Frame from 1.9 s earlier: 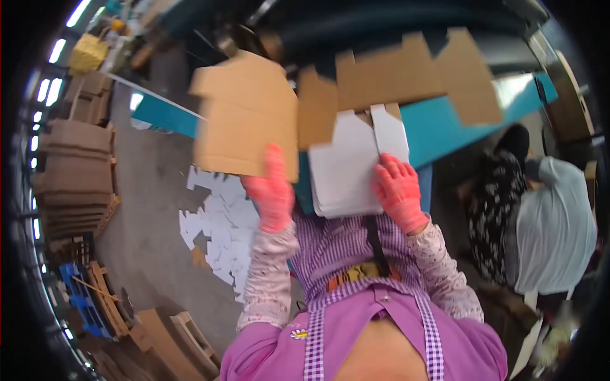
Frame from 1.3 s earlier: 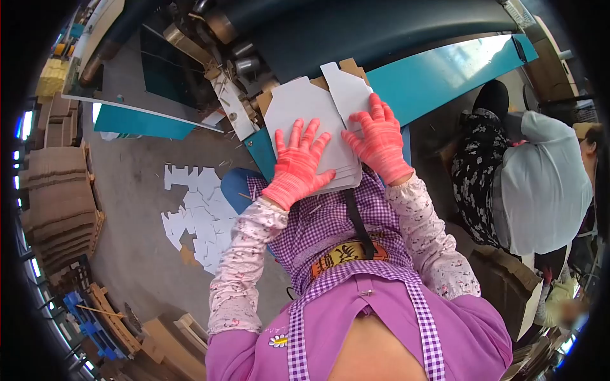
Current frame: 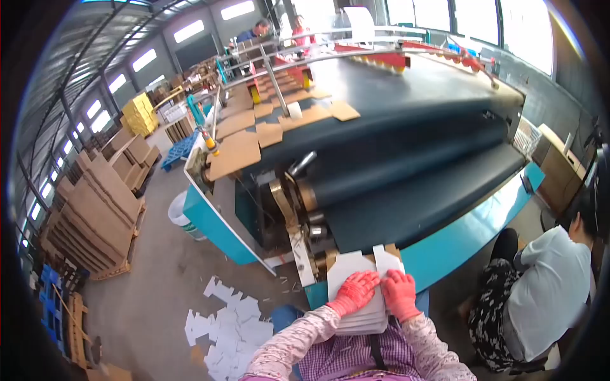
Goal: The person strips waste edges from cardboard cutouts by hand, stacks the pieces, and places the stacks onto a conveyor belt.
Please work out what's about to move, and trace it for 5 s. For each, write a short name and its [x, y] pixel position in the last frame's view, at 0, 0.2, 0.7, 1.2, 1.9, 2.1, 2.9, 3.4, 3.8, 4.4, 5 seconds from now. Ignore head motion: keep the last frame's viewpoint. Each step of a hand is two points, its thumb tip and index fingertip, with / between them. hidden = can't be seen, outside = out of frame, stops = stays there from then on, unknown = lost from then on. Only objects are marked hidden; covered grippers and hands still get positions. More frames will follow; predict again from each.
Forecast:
brown and white cardboard cutout: [267, 135] [267, 135] [345, 264] [364, 280] [360, 300] [360, 300] [360, 300] hidden hidden hidden hidden
brown and white cardboard cutout: hidden hidden hidden hidden [265, 136] [265, 136] [362, 275] [359, 286] stops
left hand: [369, 285]/[374, 270] [284, 188]/[291, 190] [324, 295]/[318, 275] [351, 313]/[362, 293] [368, 291]/[374, 276] [368, 292]/[373, 277] [336, 300]/[332, 280] [360, 323]/[366, 294] [357, 318]/[364, 296] [357, 320]/[365, 297] [361, 322]/[364, 299]
right hand: [383, 287]/[385, 283] [383, 287]/[384, 283] [383, 303]/[382, 297] [381, 295]/[385, 283] [386, 282]/[400, 263] [381, 289]/[388, 273] [376, 309]/[377, 304] [380, 298]/[393, 276] [387, 305]/[396, 279] [390, 310]/[385, 276] [390, 309]/[385, 276]

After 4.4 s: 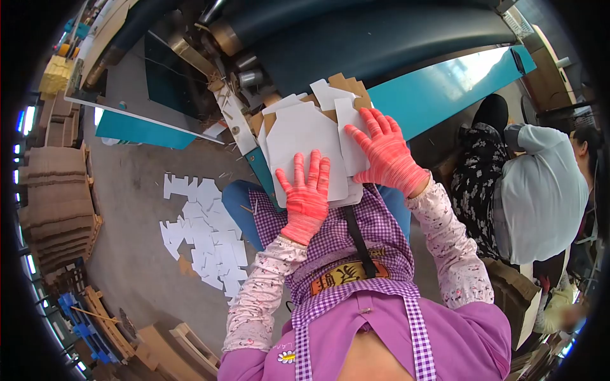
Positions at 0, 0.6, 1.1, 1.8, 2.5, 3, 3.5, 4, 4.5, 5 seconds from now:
brown and white cardboard cutout: hidden hidden hidden hidden [135, 2] [328, 136] [320, 144] [321, 147] hidden hidden
brown and white cardboard cutout: hidden hidden hidden hidden hidden hidden hidden outside [328, 136] [324, 136]
left hand: [320, 191]/[325, 160] [325, 194]/[325, 163] [328, 166]/[331, 144] [283, 152]/[268, 136] [95, 43]/[106, 37] [317, 184]/[324, 156] [332, 182]/[338, 150] [108, 33]/[123, 27] [307, 180]/[317, 151] [330, 193]/[331, 152]
right hand: [362, 177]/[350, 127] [363, 174]/[350, 127] [345, 142]/[375, 107] [351, 138]/[378, 106] [360, 148]/[357, 132] [407, 133]/[419, 120] [358, 155]/[363, 130] [359, 156]/[358, 139] [400, 153]/[408, 139] [358, 156]/[368, 128]

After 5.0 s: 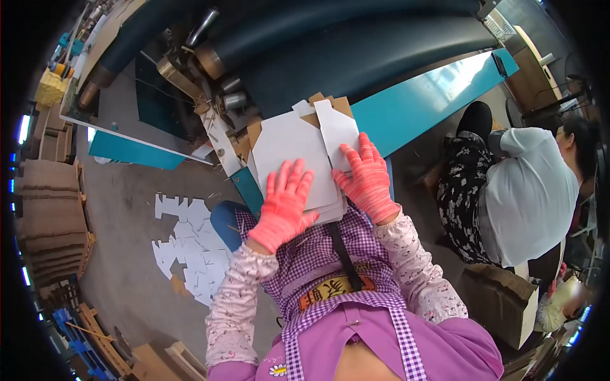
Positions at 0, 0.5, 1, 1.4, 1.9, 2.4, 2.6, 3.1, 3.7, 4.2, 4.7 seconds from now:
brown and white cardboard cutout: hidden hidden [123, 22] [125, 29] [305, 150] [302, 156] [301, 155] [295, 156] hidden hidden hidden
brown and white cardboard cutout: hidden hidden hidden hidden hidden hidden hidden [122, 29] [293, 158] [295, 155] [290, 157]
left hand: [311, 211]/[310, 172] [322, 167]/[324, 140] [309, 149]/[315, 134] [95, 72]/[104, 65] [305, 206]/[297, 169] [313, 164]/[320, 144] [311, 165]/[321, 145] [91, 73]/[99, 65] [300, 185]/[297, 167] [312, 165]/[319, 146] [100, 63]/[114, 59]
right hand: [337, 174]/[346, 146] [349, 148]/[354, 135] [341, 156]/[337, 147] [336, 160]/[333, 151] [391, 145]/[402, 133] [334, 169]/[340, 149] [335, 165]/[338, 146] [332, 163]/[330, 151] [350, 156]/[350, 136] [330, 163]/[336, 135] [327, 164]/[327, 145]

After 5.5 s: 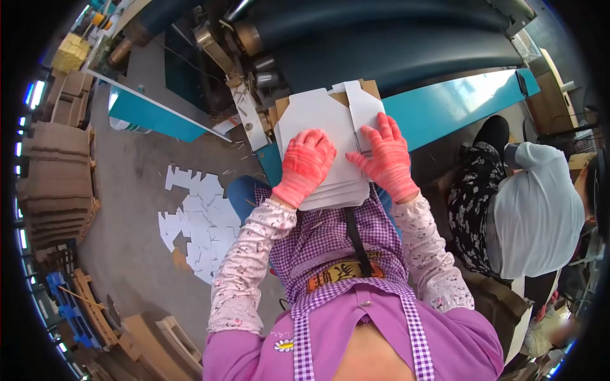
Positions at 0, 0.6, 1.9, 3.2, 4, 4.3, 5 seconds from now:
brown and white cardboard cutout: hidden hidden hidden [345, 125] [333, 134] [334, 135] [325, 133]
left hand: [329, 156]/[331, 137] [347, 150]/[358, 130] [347, 144]/[353, 122] [314, 164]/[329, 138] [309, 119]/[298, 102] [312, 119]/[308, 99] [127, 30]/[133, 24]
right hand: [354, 154]/[366, 129] [367, 140]/[371, 123] [363, 147]/[374, 124] [426, 136]/[436, 128] [353, 140]/[364, 115] [359, 138]/[364, 115] [360, 137]/[358, 125]

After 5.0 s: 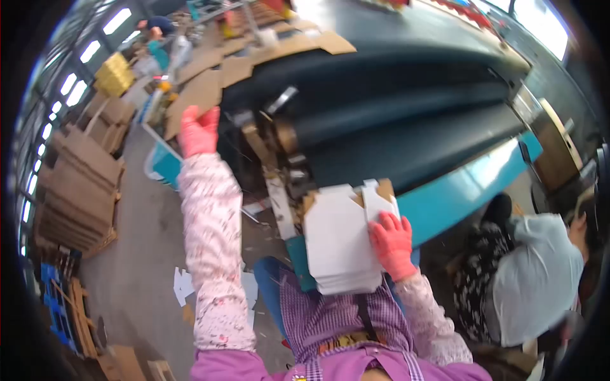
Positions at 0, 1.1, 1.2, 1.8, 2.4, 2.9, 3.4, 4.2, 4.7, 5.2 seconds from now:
brown and white cardboard cutout: [229, 76] [345, 225] [345, 225] [341, 223] hidden hidden hidden hidden hidden hidden
brown and white cardboard cutout: hidden hidden hidden [215, 82] [350, 220] [345, 221] [346, 225] [346, 225] [346, 224] [340, 223]
left hand: [189, 106]/[193, 101] [352, 264]/[353, 236] [352, 262]/[354, 235] [197, 95]/[210, 92] [325, 251]/[339, 226] [327, 204]/[319, 191] [325, 211]/[322, 194] [337, 212]/[331, 192] [329, 211]/[319, 192] [206, 118]/[220, 115]
right hand: [373, 235]/[372, 225] [369, 240]/[376, 220] [368, 239]/[375, 220] [369, 237]/[369, 224] [421, 223]/[428, 216] [365, 236]/[380, 211] [366, 238]/[379, 214] [370, 234]/[378, 207] [371, 231]/[380, 206] [369, 231]/[364, 218]

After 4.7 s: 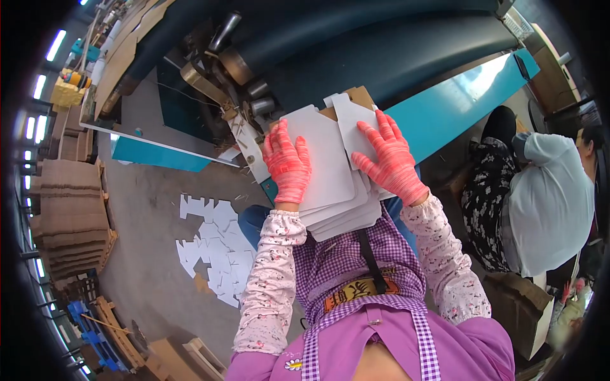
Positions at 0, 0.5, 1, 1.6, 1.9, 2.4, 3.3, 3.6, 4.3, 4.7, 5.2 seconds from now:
stack of folded white cardboard cutouts: [330, 173] [330, 173] [330, 173] [330, 173] [330, 173] [330, 173] [330, 173] [330, 173] [340, 172] [342, 166] [336, 168]
brown and white cardboard cutout: hidden [128, 36] [316, 149] [314, 153] [318, 156] [314, 158] hidden hidden hidden hidden hidden
brown and white cardboard cutout: hidden hidden hidden hidden hidden [155, 61] [312, 140] [312, 140] [324, 140] [326, 130] [303, 125]
left hand: [300, 140]/[283, 120] [119, 87]/[137, 76] [320, 194]/[304, 163] [318, 177]/[311, 151] [296, 147]/[283, 130] [125, 116]/[130, 107] [334, 185]/[311, 150] [334, 182]/[312, 149] [334, 149]/[340, 129] [335, 154]/[340, 131] [309, 153]/[308, 130]
right hand: [357, 157]/[363, 123] [355, 157]/[345, 141] [372, 174]/[372, 155] [341, 159]/[349, 133] [345, 159]/[348, 136] [344, 162]/[346, 141] [343, 147]/[352, 129] [344, 146]/[351, 125] [392, 130]/[394, 124] [395, 140]/[382, 157] [391, 147]/[369, 143]

